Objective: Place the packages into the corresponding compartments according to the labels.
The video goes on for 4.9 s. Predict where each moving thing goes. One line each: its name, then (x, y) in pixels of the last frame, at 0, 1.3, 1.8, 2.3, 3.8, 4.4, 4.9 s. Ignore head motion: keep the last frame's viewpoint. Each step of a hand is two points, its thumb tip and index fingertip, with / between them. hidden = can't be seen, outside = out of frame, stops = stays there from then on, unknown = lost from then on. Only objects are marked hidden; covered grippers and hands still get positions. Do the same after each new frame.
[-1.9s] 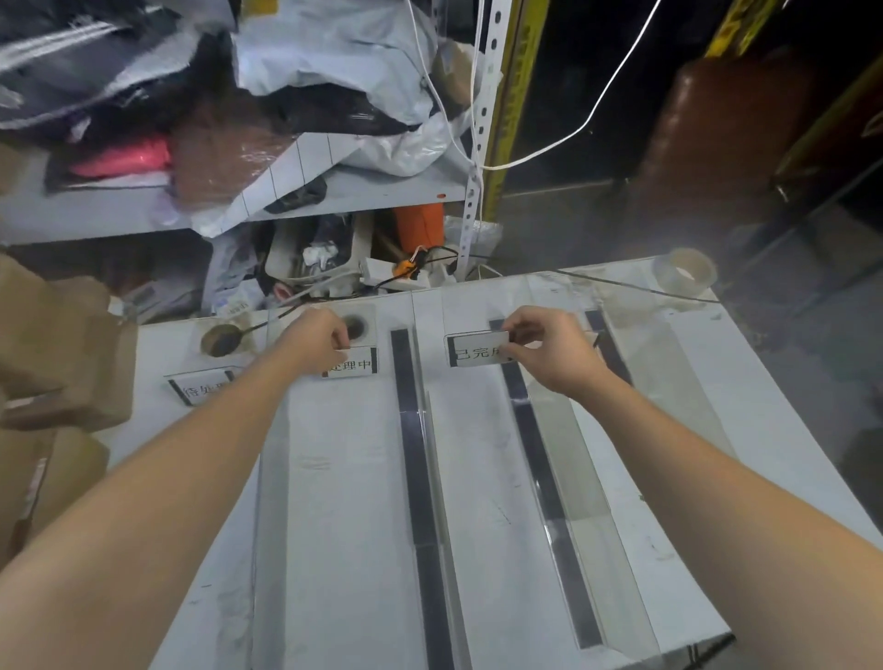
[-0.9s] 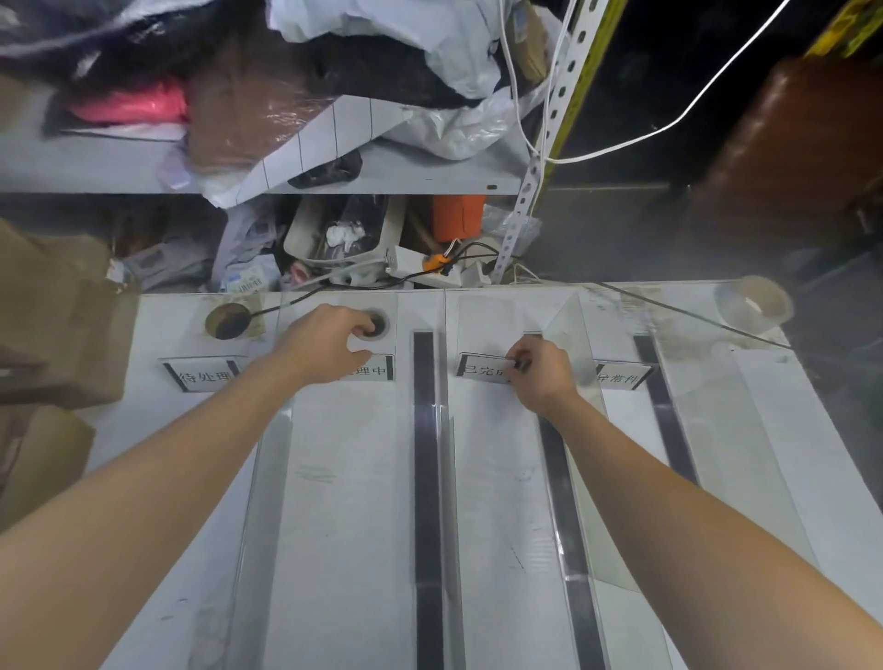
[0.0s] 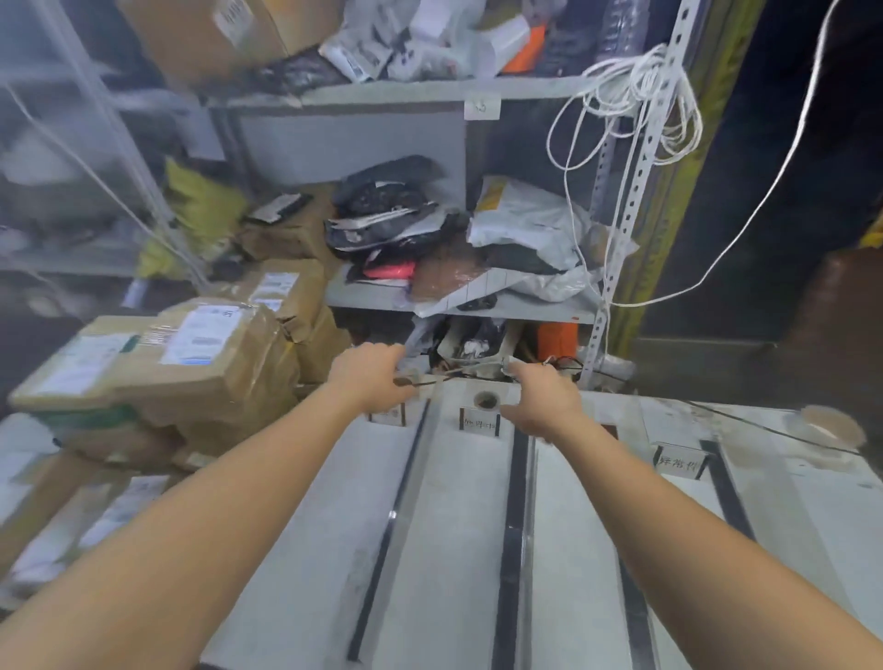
worn taped box with white and blue label: (200, 362) (191, 357) (206, 353) (208, 338) (793, 547) (740, 527) (726, 538)
left hand: (418, 384)/(403, 355) (152, 363)/(135, 334) (178, 353)/(167, 338) (157, 339)/(172, 310) (814, 567)/(752, 502) (768, 564)/(734, 517) (741, 562)/(714, 525)
right hand: (502, 404)/(505, 373) (204, 351)/(256, 335) (202, 349)/(246, 335) (209, 343)/(208, 335) (864, 565)/(841, 542) (794, 545)/(780, 528) (782, 563)/(767, 535)

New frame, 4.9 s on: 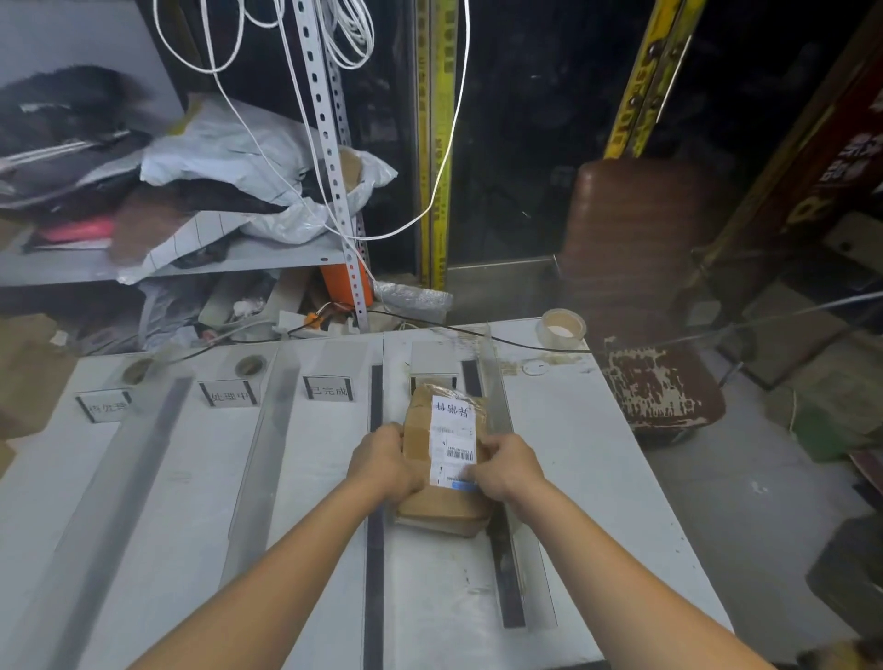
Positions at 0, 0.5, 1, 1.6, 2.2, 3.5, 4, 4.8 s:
box with green tape: outside outside outside outside outside outside outside (266, 486)
left hand: (426, 483)/(416, 451) (412, 468)/(413, 418) (332, 438)/(318, 380) outside outside outside outside (201, 519)/(215, 470)
right hand: (468, 471)/(467, 446) (454, 464)/(458, 438) (410, 440)/(412, 385) outside outside outside outside (215, 534)/(321, 476)

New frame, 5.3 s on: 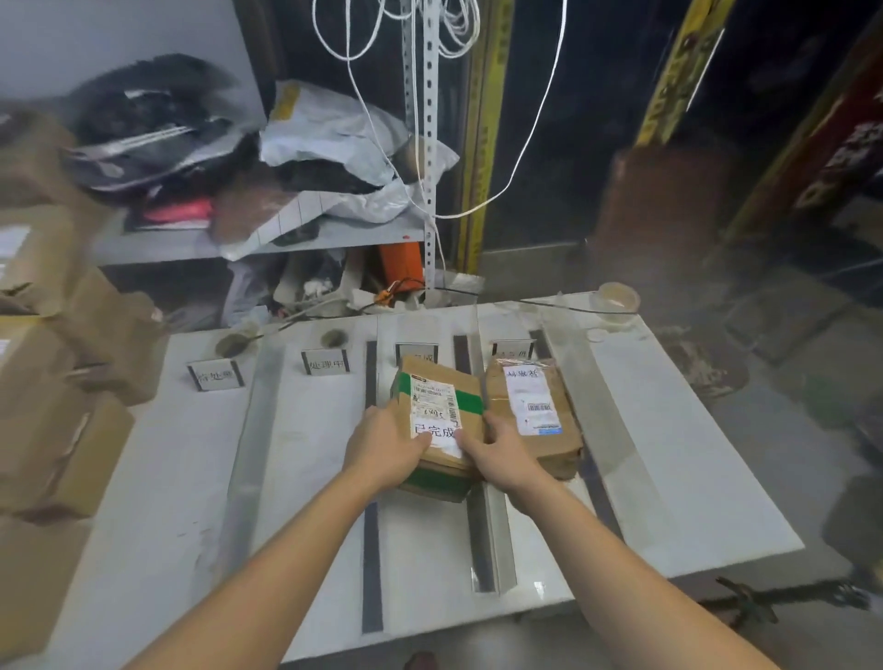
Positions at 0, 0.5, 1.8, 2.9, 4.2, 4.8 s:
narrow box with yellow tape, 处理中: outside outside outside outside (154, 362) (310, 407)
left hand: (431, 432)/(419, 403) (433, 448)/(425, 424) (314, 374)/(274, 338) outside (60, 389)/(72, 362) (287, 423)/(285, 407)
right hand: (456, 433)/(459, 417) (459, 437)/(479, 408) (392, 375)/(410, 317) outside (57, 402)/(89, 342) (294, 432)/(313, 397)

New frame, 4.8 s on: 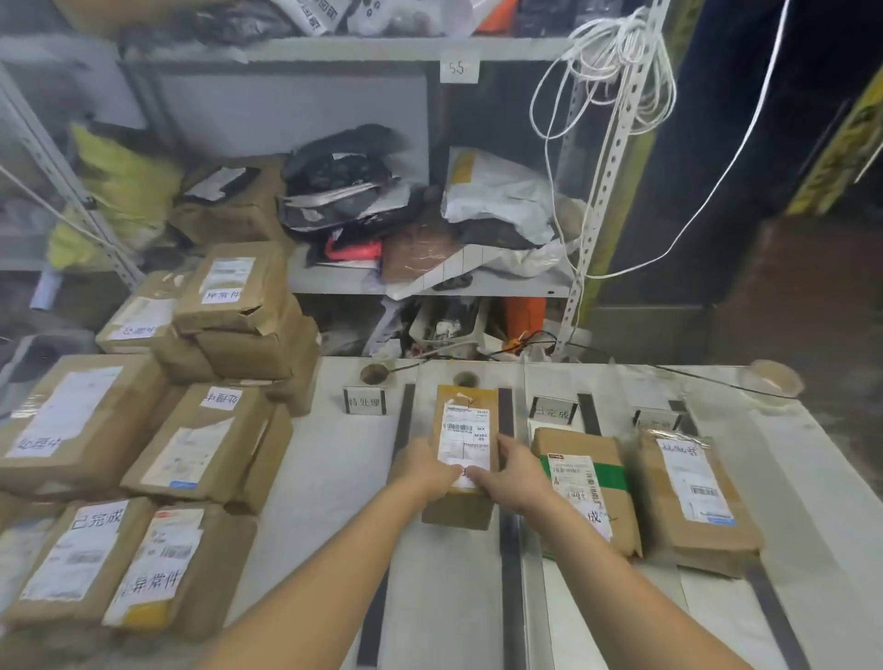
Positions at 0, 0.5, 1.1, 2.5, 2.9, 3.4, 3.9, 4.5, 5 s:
flat box labelled 异常件: (235, 286) (235, 286) (235, 286) (268, 269) (392, 298) (712, 433) (737, 465) (722, 477) (722, 474)
left hand: (461, 466)/(453, 448) (459, 487)/(460, 458) (337, 368)/(325, 340) (215, 291)/(211, 278) (338, 337)/(327, 304) (715, 507)/(669, 449) (758, 525)/(706, 477) (758, 515)/(712, 479) (462, 489)/(420, 436)
right hand: (466, 475)/(478, 443) (479, 483)/(488, 452) (396, 391)/(414, 350) (253, 298)/(293, 288) (395, 343)/(435, 338) (792, 527)/(781, 501) (821, 527)/(824, 510) (825, 523)/(810, 499) (593, 451)/(570, 403)

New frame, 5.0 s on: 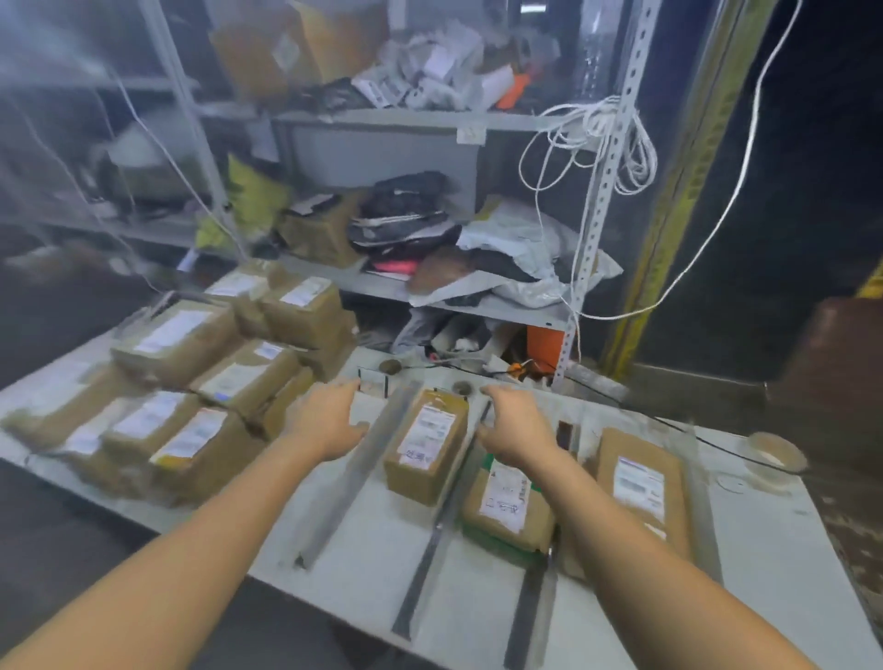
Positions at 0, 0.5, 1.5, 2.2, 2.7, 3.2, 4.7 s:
large box labelled 处理中: (177, 340) (177, 340) (183, 336) (203, 310) (365, 370) (430, 410) (418, 425)
left hand: (370, 417)/(357, 378) (161, 338)/(153, 315) (131, 334)/(146, 328) (144, 301)/(168, 295) (317, 364)/(332, 357) (397, 413)/(403, 398) (202, 282)/(201, 273)
right hand: (481, 421)/(481, 386) (251, 355)/(270, 339) (155, 333)/(177, 334) (164, 301)/(185, 300) (341, 360)/(379, 352) (417, 416)/(452, 405) (237, 297)/(258, 281)

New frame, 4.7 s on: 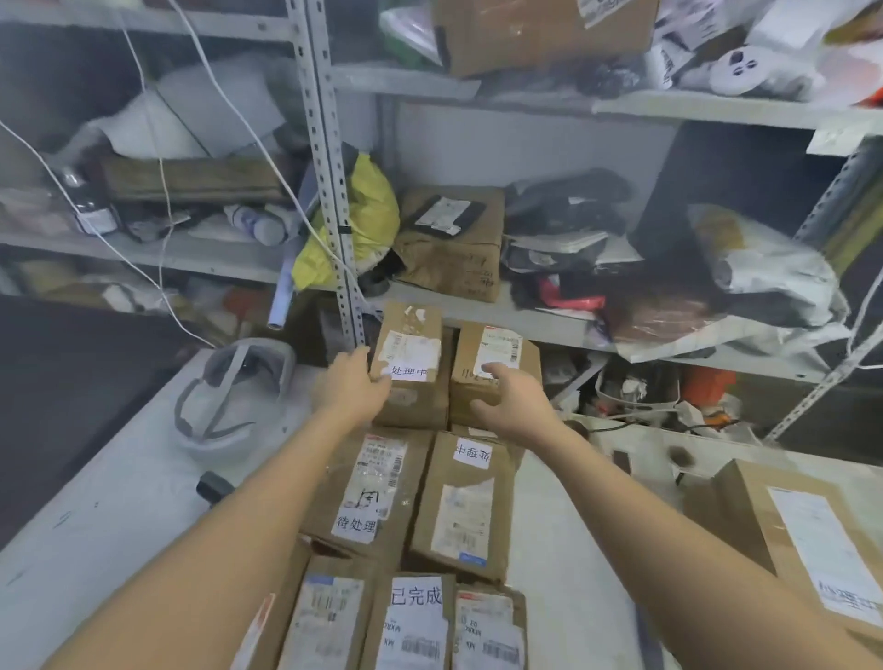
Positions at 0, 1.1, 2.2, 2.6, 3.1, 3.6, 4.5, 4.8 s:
small box with torn label, 处理中: (410, 352) (460, 324) (854, 533) stops
flat box with blue-marked label and 处理中 sticker: (466, 504) (466, 504) (466, 504) (466, 504) (466, 504) (464, 499) (565, 488) (672, 545)
left hand: (389, 371)/(366, 350) (435, 346)/(434, 323) outside/(857, 533) (749, 499)/(692, 437) (479, 447)/(462, 406) (447, 503)/(447, 478) (551, 497)/(529, 434) (669, 568)/(625, 486)
right hand: (476, 401)/(484, 366) (470, 370)/(477, 348) outside (839, 518)/(843, 464) (560, 476)/(567, 437) (479, 513)/(494, 493) (600, 508)/(612, 473) (733, 582)/(724, 524)

